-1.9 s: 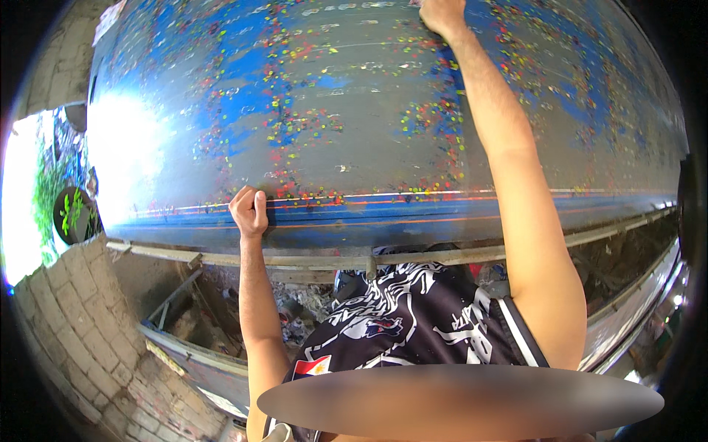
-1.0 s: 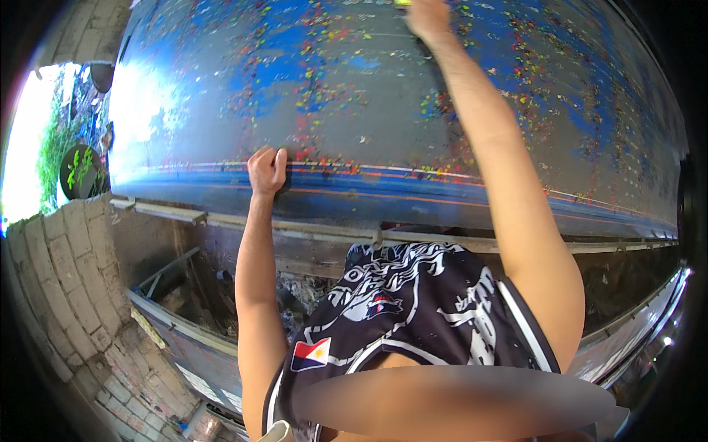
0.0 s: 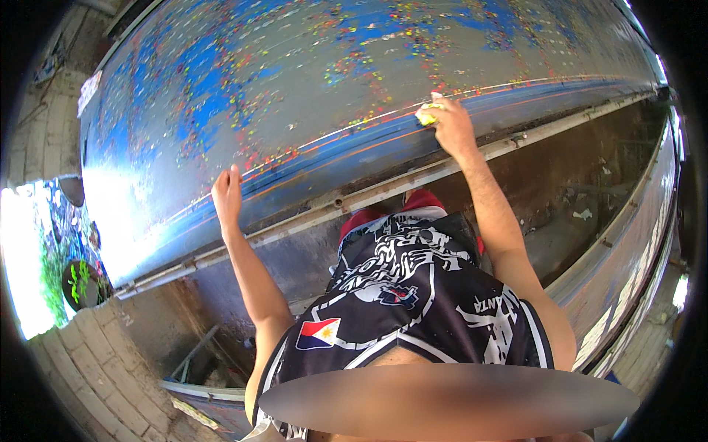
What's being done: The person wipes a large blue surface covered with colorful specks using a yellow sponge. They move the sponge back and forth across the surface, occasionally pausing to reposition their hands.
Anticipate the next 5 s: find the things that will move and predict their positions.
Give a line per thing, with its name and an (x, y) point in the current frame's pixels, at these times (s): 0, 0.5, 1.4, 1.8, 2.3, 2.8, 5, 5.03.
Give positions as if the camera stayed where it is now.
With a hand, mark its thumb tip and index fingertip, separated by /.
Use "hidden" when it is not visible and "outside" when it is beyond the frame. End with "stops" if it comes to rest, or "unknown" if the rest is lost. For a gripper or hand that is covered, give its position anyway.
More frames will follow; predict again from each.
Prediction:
yellow sponge: (428, 114) (450, 103) (424, 83) (412, 75) (400, 31) (438, 118) (351, 3) (346, 13)
left hand: (232, 165)/(237, 182) (405, 102)/(395, 119) (406, 88)/(397, 97) (398, 84)/(395, 94) (398, 75)/(393, 88) (398, 77)/(394, 88) (389, 81)/(388, 99) (389, 80)/(387, 99)
right hand: (439, 120)/(423, 109) (462, 110)/(446, 105) outside (423, 80)/(407, 77) (407, 36)/(394, 31) (452, 118)/(435, 113) (356, 6)/(356, 7) (354, 13)/(352, 14)

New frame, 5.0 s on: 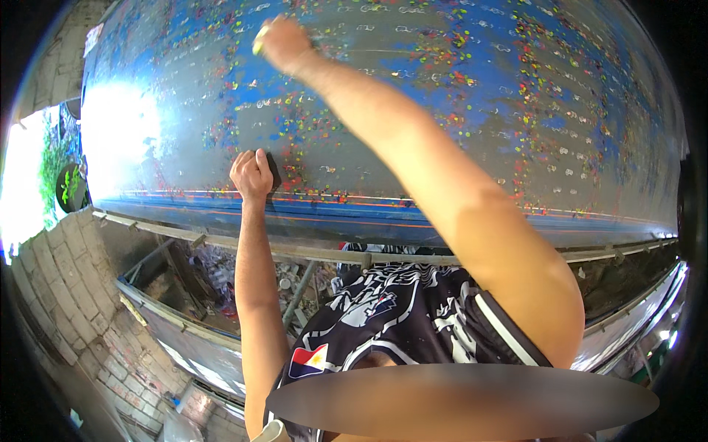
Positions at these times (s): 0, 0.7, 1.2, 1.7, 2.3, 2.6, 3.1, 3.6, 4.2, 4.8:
yellow sponge: (260, 42) (440, 35) (468, 152) (323, 191) (499, 190) (589, 202) (512, 213) (589, 192) (521, 151) (510, 153)
left hand: (261, 149)/(259, 166) (263, 141)/(261, 155) (265, 138)/(263, 150) (262, 136)/(261, 145) (271, 141)/(262, 156) (401, 172)/(383, 187) (466, 187)/(455, 202) (471, 185)/(458, 197) (478, 190)/(464, 201) (481, 192)/(468, 203)
right hand: (268, 43)/(271, 40) (444, 48)/(432, 32) (464, 159)/(454, 143) (335, 198)/(317, 194) (508, 197)/(493, 189) (589, 207)/(584, 196) (517, 216)/(510, 217) (589, 199)/(588, 186) (525, 161)/(518, 150) (513, 161)/(504, 150)

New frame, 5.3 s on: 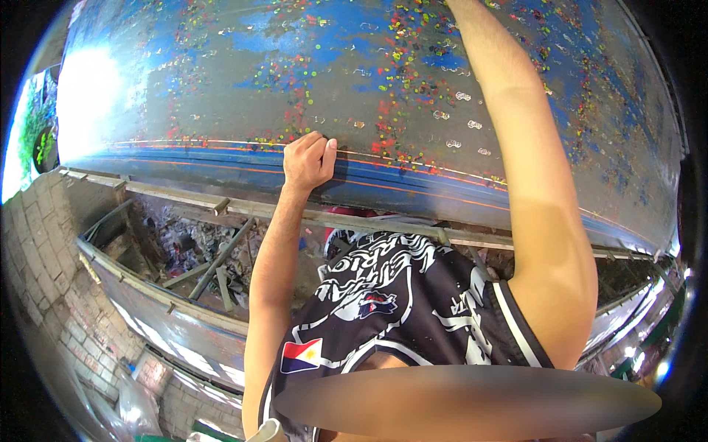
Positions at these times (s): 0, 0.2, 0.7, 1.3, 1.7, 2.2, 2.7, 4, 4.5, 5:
yellow sponge: (389, 43) (390, 23) outside (478, 42) (518, 87) (511, 152) hidden (436, 184) (550, 188) (595, 208)
left hand: (333, 140)/(322, 154) (332, 141)/(320, 155) (330, 140)/(315, 155) (323, 137)/(313, 152) (326, 132)/(316, 145) (328, 128)/(317, 142) (326, 135)/(313, 150) (322, 117)/(306, 129) (387, 129)/(369, 139) (525, 166)/(518, 173)
right hand: outside outside outside (525, 6)/(522, 5) (519, 98)/(512, 80) (513, 161)/(507, 144) (502, 11)/(497, 8) (442, 191)/(434, 186) (555, 192)/(549, 185) (595, 211)/(593, 204)

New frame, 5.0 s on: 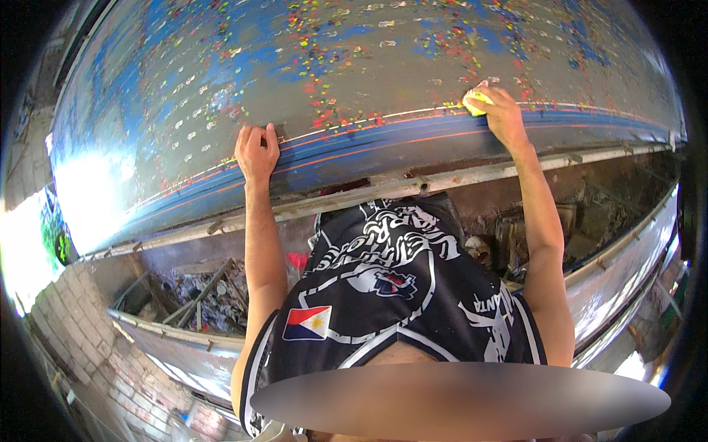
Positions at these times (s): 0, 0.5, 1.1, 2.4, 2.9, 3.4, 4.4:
yellow sponge: (477, 102) (321, 133) hidden hidden outside (462, 100) (425, 80)
right hand: (484, 106)/(464, 98) (335, 135)/(315, 136) outside outside outside (469, 109)/(451, 93) (436, 88)/(415, 81)

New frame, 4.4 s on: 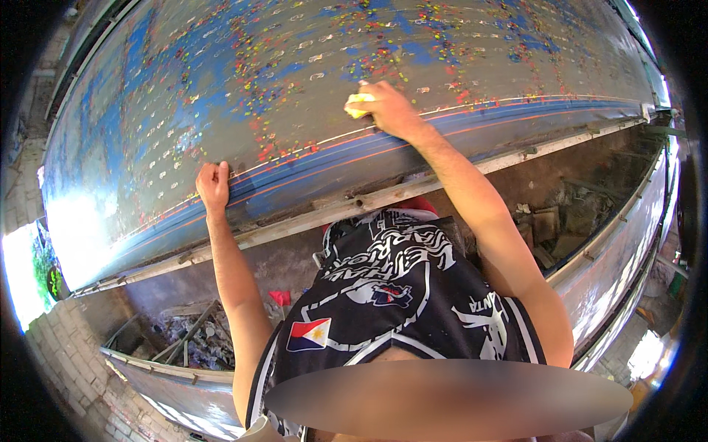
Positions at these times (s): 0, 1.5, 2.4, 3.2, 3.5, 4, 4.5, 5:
yellow sponge: (358, 105) (419, 29) (394, 2) outside outside (521, 77) (432, 111) (516, 90)
left hand: (225, 162)/(220, 176) (453, 89)/(442, 95) (448, 87)/(436, 93) (430, 84)/(424, 92) (430, 81)/(422, 89) (437, 75)/(423, 87) (420, 66)/(410, 83) (417, 69)/(404, 86)
right hand: (371, 110)/(348, 107) (429, 36)/(421, 25) (395, 8)/outside outside (484, 1)/outside (523, 84)/(519, 71) (443, 115)/(431, 109) (522, 102)/(515, 87)

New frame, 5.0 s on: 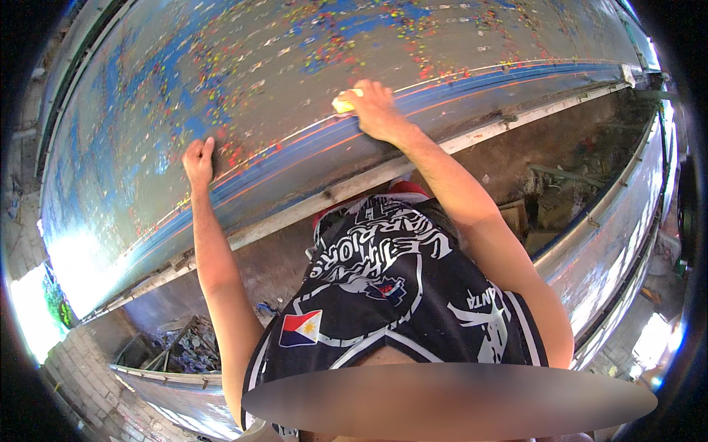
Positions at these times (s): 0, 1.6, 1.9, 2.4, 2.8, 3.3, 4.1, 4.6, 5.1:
yellow sponge: (345, 102) (489, 75) (499, 43) outside (468, 48) (431, 36) (364, 23) (409, 73) (423, 66)
left hand: (208, 137)/(205, 155) (404, 89)/(394, 106) (404, 92)/(396, 107) (394, 91)/(389, 108) (393, 93)/(389, 110) (396, 98)/(396, 113) (402, 91)/(399, 105) (403, 82)/(398, 98) (390, 83)/(387, 98)
right hand: (361, 112)/(342, 98) (494, 82)/(489, 67) (501, 49)/(494, 37) outside (475, 50)/(464, 42) outside (374, 28)/(362, 22) (416, 75)/(405, 68) (433, 76)/(420, 68)

